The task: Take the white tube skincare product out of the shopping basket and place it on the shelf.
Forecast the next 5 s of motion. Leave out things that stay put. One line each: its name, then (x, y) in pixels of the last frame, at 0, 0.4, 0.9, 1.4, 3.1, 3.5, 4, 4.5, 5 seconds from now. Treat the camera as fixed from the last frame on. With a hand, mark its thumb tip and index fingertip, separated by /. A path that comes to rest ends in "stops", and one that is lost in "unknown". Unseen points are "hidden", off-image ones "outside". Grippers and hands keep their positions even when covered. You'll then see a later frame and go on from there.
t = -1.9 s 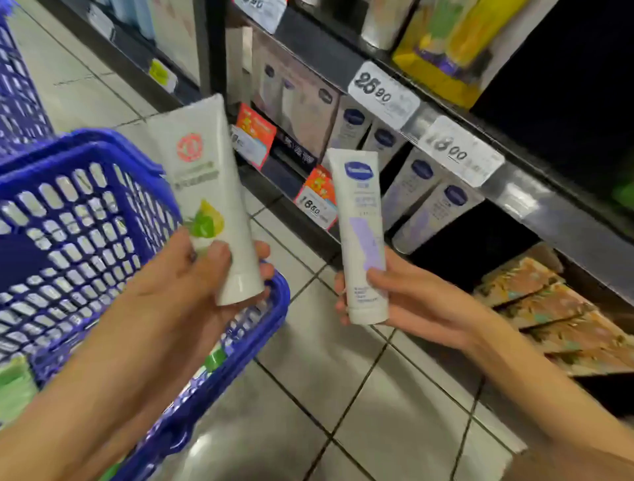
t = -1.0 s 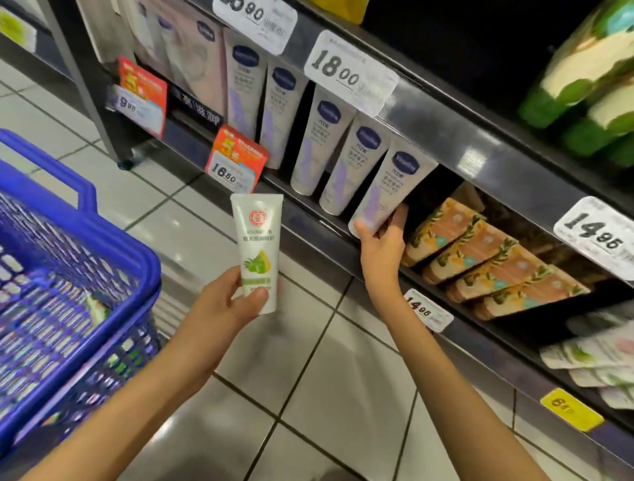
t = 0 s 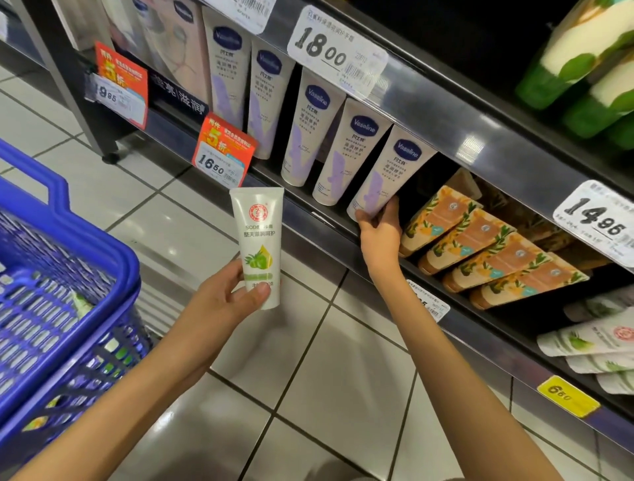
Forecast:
white tube with red logo and green olives: (259, 246) (303, 246) outside hidden outside outside outside outside outside
left hand: (271, 285)/(269, 257) (300, 287)/(299, 253) (522, 308)/(559, 263) outside outside outside outside outside outside
right hand: (358, 213)/(378, 191) (344, 262)/(345, 236) (509, 290)/(532, 248) outside outside outside outside outside outside

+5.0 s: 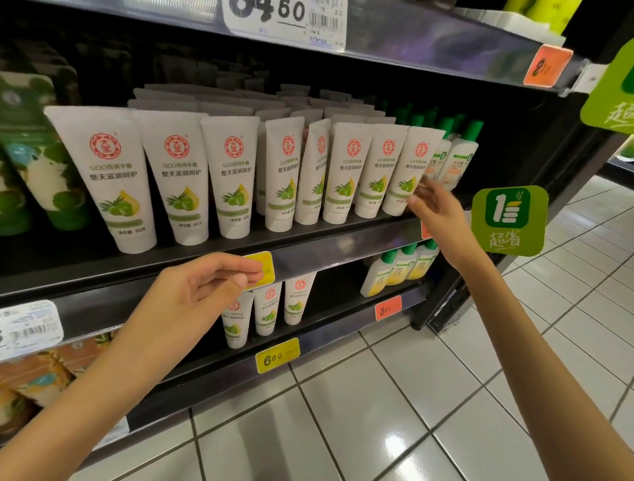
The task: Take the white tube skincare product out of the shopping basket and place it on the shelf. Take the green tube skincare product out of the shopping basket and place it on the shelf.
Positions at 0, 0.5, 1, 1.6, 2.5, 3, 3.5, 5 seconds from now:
white tube with red logo and green olives: (412, 171) (324, 244) hidden hidden hidden hidden hidden hidden
left hand: (246, 274)/(266, 264) (55, 385)/(84, 368) unknown
right hand: (406, 199)/(411, 178) (104, 346)/(69, 335) unknown

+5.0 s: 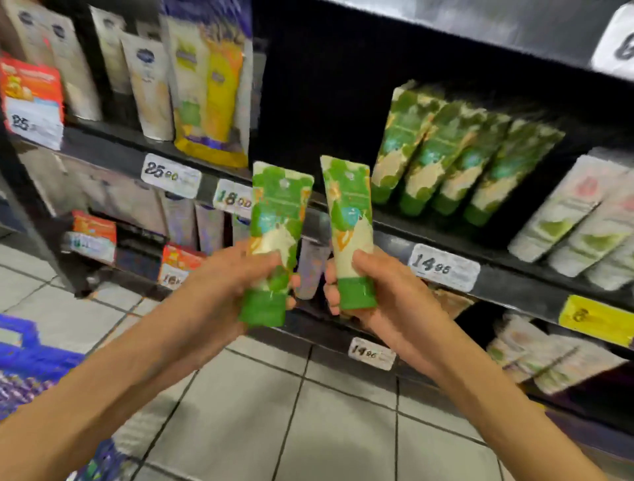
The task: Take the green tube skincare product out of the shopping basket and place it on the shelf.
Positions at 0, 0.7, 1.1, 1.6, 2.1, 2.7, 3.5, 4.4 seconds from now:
green hand cream tube: (350, 231) (487, 179) (474, 171) (472, 169) (477, 164) stops
green hand cream tube: (274, 243) (405, 150) (412, 156) (420, 167) (516, 199) (510, 189) (517, 181) (517, 181)
left hand: (288, 256)/(290, 256) (417, 176)/(410, 161) (415, 183)/(420, 160) (427, 191)/(422, 169) (485, 216)/(501, 193) (421, 195)/(436, 191) (346, 209)/(363, 203) outside
right hand: (344, 254)/(325, 250) (457, 206)/(472, 191) (442, 208)/(460, 197) (443, 206)/(466, 197) (472, 236)/(486, 219) (480, 225)/(503, 215) (383, 237)/(386, 220) outside

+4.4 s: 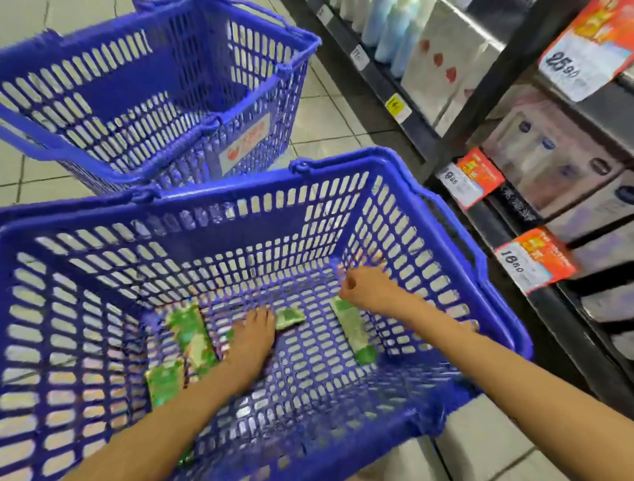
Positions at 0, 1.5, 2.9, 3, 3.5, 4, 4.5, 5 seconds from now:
green hand cream tube: (275, 321) outside outside outside outside outside outside outside
green hand cream tube: (354, 330) outside outside outside outside outside outside outside
left hand: (270, 333)/(269, 306) outside outside outside outside outside outside outside
right hand: (341, 286)/(359, 301) outside outside outside outside outside outside outside

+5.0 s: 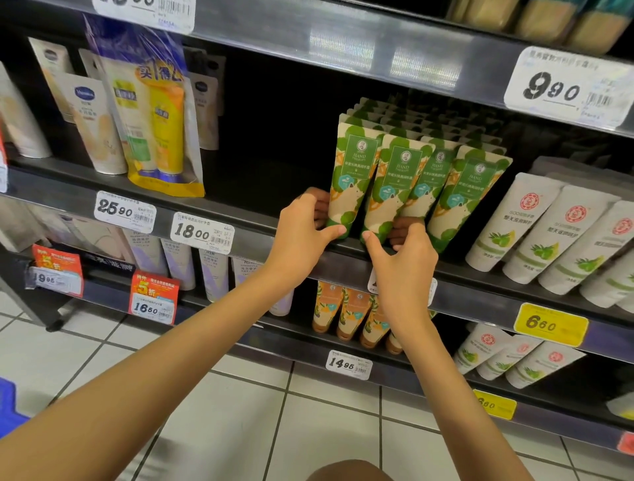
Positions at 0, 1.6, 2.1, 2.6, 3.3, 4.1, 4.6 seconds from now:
green hand cream tube: hidden outside outside (176, 302) (508, 226) (482, 215) (483, 212)
green hand cream tube: hidden outside outside (124, 261) (436, 224) (418, 210) (418, 212)
left hand: (344, 225)/(333, 197) outside outside (132, 283)/(168, 268) (434, 258)/(428, 223) (425, 245)/(415, 217) (424, 246)/(412, 220)
right hand: (365, 229)/(389, 230) outside outside (168, 333)/(181, 303) (462, 251)/(486, 246) (447, 246)/(472, 233) (469, 247)/(495, 228)

